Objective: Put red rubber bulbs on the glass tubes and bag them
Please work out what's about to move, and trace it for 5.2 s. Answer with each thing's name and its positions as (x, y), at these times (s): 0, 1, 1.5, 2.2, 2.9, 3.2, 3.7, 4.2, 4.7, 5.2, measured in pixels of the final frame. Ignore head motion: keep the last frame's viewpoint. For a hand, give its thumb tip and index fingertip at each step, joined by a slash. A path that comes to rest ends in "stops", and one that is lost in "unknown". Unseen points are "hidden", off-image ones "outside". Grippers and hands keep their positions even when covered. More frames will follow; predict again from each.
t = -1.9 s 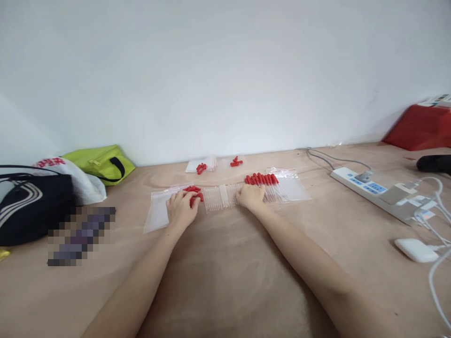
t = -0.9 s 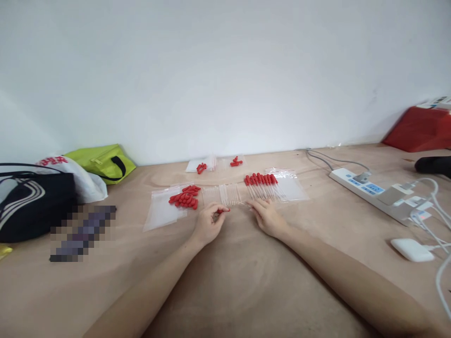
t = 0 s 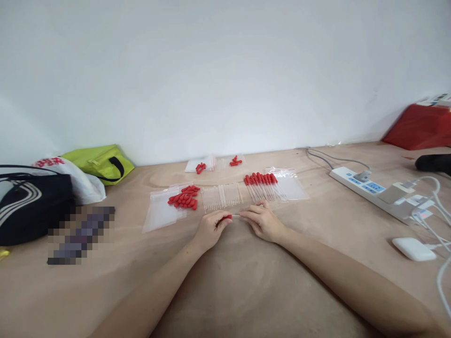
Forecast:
red rubber bulb: (228, 217) (228, 226) (243, 179) (240, 182) (244, 181) stops
clear glass tube: (238, 216) (239, 223) (251, 189) hidden hidden (249, 193) stops
red rubber bulb: hidden hidden hidden hidden hidden (225, 209) (228, 215) (229, 214) (231, 218) (230, 224)
clear glass tube: hidden hidden hidden hidden (243, 194) (249, 202) (241, 212) (239, 214) (240, 217) (241, 221)
left hand: (231, 219)/(234, 218) (235, 225)/(234, 227) (225, 219)/(225, 214) (224, 217)/(224, 217) (194, 200)/(188, 206) (220, 210)/(216, 212) (230, 216)/(230, 215) (229, 216)/(229, 216) (232, 219)/(234, 220) (234, 222)/(234, 225)
right hand: (246, 219)/(238, 217) (241, 223)/(240, 227) (250, 188)/(249, 186) (240, 190)/(244, 193) (245, 189)/(248, 191) (254, 207)/(254, 209) (251, 214)/(245, 213) (250, 216)/(243, 215) (248, 217)/(242, 216) (248, 219)/(244, 222)

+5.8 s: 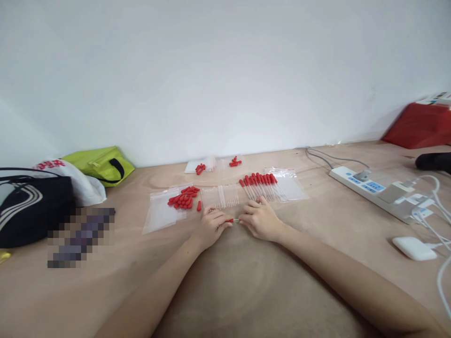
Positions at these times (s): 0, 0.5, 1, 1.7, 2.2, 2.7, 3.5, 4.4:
red rubber bulb: (229, 221) (236, 193) (242, 184) stops
clear glass tube: (239, 221) (246, 198) (248, 192) stops
red rubber bulb: (199, 206) (199, 206) (199, 203) (199, 200) (229, 216) (226, 215) (229, 221) (228, 226)
clear glass tube: hidden hidden hidden hidden (245, 199) (239, 212) (240, 220) (240, 222)
left hand: (231, 221)/(234, 222) (224, 219)/(225, 204) (215, 212)/(213, 213) (199, 203)/(197, 197) (229, 218)/(230, 218) (228, 217)/(229, 217) (232, 223)/(232, 226) (234, 225)/(233, 227)
right hand: (240, 221)/(241, 222) (249, 202)/(249, 205) (253, 184)/(255, 186) (238, 193)/(241, 196) (250, 203)/(247, 204) (253, 215)/(242, 213) (248, 219)/(243, 221) (245, 222)/(249, 228)

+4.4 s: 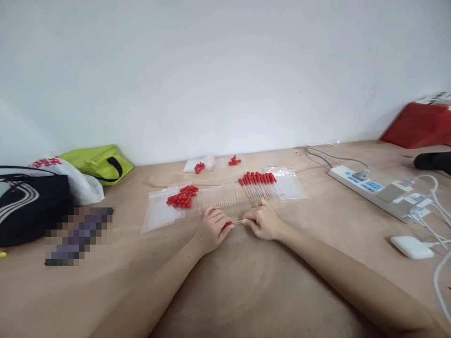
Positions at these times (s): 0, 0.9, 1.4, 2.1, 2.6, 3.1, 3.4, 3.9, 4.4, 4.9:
red rubber bulb: (227, 225) (224, 221) (229, 205) (242, 182) stops
clear glass tube: (239, 222) (236, 221) (240, 210) hidden hidden hidden (248, 193) stops
red rubber bulb: hidden hidden hidden hidden hidden (183, 199) (181, 198) (223, 209) (222, 212) (226, 216)
clear glass tube: hidden hidden hidden hidden hidden (244, 192) (252, 201) (239, 207) (236, 209) (236, 213)
left hand: (233, 224)/(232, 227) (231, 223)/(229, 225) (222, 213)/(219, 204) (217, 213)/(215, 211) (190, 198)/(185, 199) (187, 197)/(185, 193) (188, 194)/(187, 194) (226, 215)/(221, 215) (226, 213)/(228, 210) (227, 216)/(232, 216)
right hand: (244, 221)/(248, 228) (238, 221)/(240, 226) (243, 210)/(242, 213) (244, 186)/(248, 186) (237, 192)/(239, 195) (244, 193)/(247, 195) (257, 206)/(258, 209) (252, 210)/(243, 209) (244, 210)/(239, 211) (243, 214)/(238, 215)

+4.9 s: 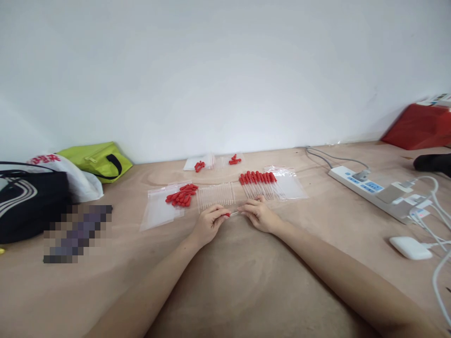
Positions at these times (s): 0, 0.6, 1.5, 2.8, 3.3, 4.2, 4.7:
red rubber bulb: (226, 215) (226, 218) (224, 218) (235, 181) stops
clear glass tube: (236, 212) (237, 217) (235, 218) hidden (239, 193) stops
red rubber bulb: hidden hidden hidden hidden (189, 197) (226, 214) (229, 217)
clear glass tube: hidden hidden hidden hidden (241, 196) (238, 212) (238, 215)
left hand: (227, 215)/(232, 215) (230, 219)/(229, 221) (230, 219)/(229, 218) (188, 195)/(181, 195) (195, 195)/(194, 196) (226, 214)/(227, 215) (229, 216)/(231, 218)
right hand: (243, 213)/(238, 214) (243, 216)/(240, 218) (237, 219)/(238, 222) (236, 191)/(237, 193) (243, 192)/(243, 192) (248, 212)/(245, 214) (246, 214)/(242, 216)

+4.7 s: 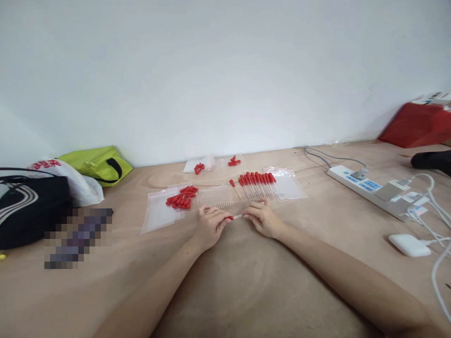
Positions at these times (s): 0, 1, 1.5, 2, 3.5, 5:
red rubber bulb: (229, 218) (227, 224) (226, 208) (238, 182) stops
clear glass tube: (238, 216) (238, 222) (238, 212) hidden hidden (243, 194)
clear glass tube: hidden hidden hidden hidden (238, 195) (238, 217)
left hand: (230, 218)/(232, 219) (233, 224)/(232, 225) (219, 212)/(225, 205) (219, 216)/(221, 217) (225, 216)/(224, 218) (229, 219)/(231, 221)
right hand: (246, 215)/(242, 217) (241, 220)/(242, 226) (242, 212)/(243, 215) (242, 189)/(243, 188) (240, 198)/(240, 199) (246, 215)/(242, 218)

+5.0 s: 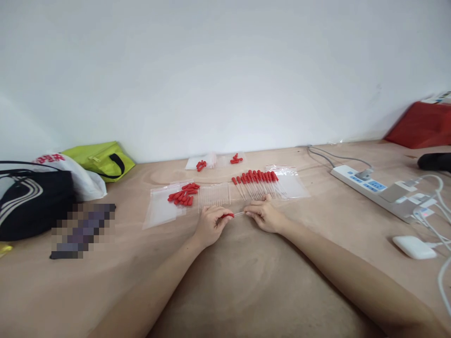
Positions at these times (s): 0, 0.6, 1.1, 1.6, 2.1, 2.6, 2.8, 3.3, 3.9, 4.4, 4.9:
red rubber bulb: (228, 215) (226, 217) (226, 220) (229, 216) (239, 180) stops
clear glass tube: (240, 214) (238, 216) (238, 217) (237, 216) (246, 189) hidden hidden hidden (246, 190) stops
red rubber bulb: hidden hidden hidden hidden hidden hidden hidden hidden hidden (208, 188) (221, 204)
clear plastic zip bags: (165, 206) (165, 206) (165, 206) (165, 206) (165, 206) (165, 206) (165, 206) (160, 205) (175, 207) stops
pile of red rubber bulbs: (184, 195) (184, 195) (184, 195) (184, 195) (184, 195) (184, 195) (184, 195) (189, 192) (202, 194) stops
left hand: (231, 216)/(233, 218) (232, 217)/(231, 220) (233, 220)/(232, 222) (230, 217)/(232, 218) (229, 217)/(232, 208) (229, 216)/(230, 214) (209, 199)/(209, 199) (187, 192)/(186, 188) (205, 196)/(200, 188) (213, 187)/(207, 188) (224, 207)/(224, 200)
right hand: (248, 213)/(244, 216) (248, 216)/(246, 220) (247, 218)/(243, 220) (241, 218)/(241, 220) (248, 190)/(250, 185) (239, 185)/(243, 185) (231, 190)/(235, 192) (238, 196)/(240, 200) (251, 200)/(255, 203) (255, 200)/(258, 202) (259, 205)/(250, 199)

